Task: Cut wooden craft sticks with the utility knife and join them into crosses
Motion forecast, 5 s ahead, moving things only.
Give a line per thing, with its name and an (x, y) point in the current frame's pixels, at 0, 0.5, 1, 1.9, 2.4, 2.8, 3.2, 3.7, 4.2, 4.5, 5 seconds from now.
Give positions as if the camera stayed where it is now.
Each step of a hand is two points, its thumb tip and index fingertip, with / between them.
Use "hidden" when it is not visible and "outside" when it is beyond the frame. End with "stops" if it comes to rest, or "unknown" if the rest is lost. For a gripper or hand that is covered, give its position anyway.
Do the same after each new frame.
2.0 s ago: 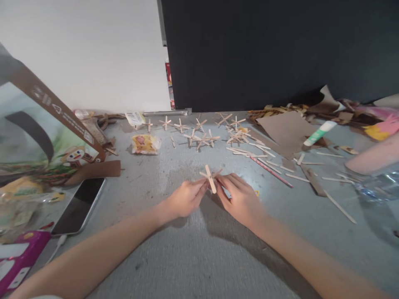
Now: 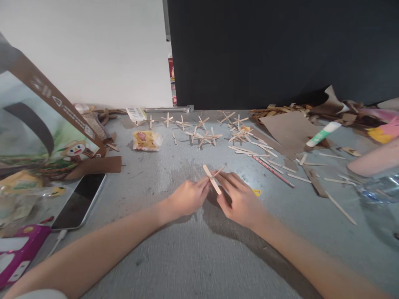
left hand: (207, 186)/(211, 186) (208, 189)/(208, 193) (206, 189)/(209, 191) (213, 182)/(211, 195) (212, 178)/(203, 196) (212, 176)/(203, 196) (213, 177)/(204, 197) (214, 179)/(207, 195) (218, 180)/(211, 194) (215, 179)/(207, 193) (218, 180)/(211, 193)
right hand: (221, 189)/(210, 181) (218, 184)/(224, 201) (218, 183)/(219, 197) (216, 186)/(213, 197) (214, 187)/(215, 202) (214, 186)/(216, 201) (214, 188)/(218, 204) (218, 187)/(219, 201) (219, 186)/(217, 201) (218, 186)/(217, 200) (221, 182)/(223, 197)

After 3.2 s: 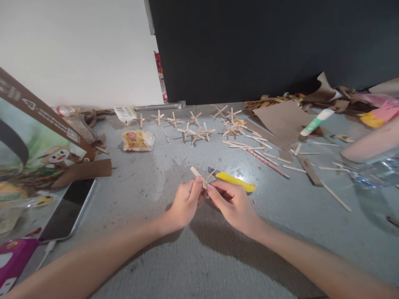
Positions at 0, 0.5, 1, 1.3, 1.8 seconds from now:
right hand: (207, 188)/(212, 203) (210, 186)/(213, 200) (212, 185)/(211, 200) (211, 185)/(211, 199) (213, 181)/(217, 195)

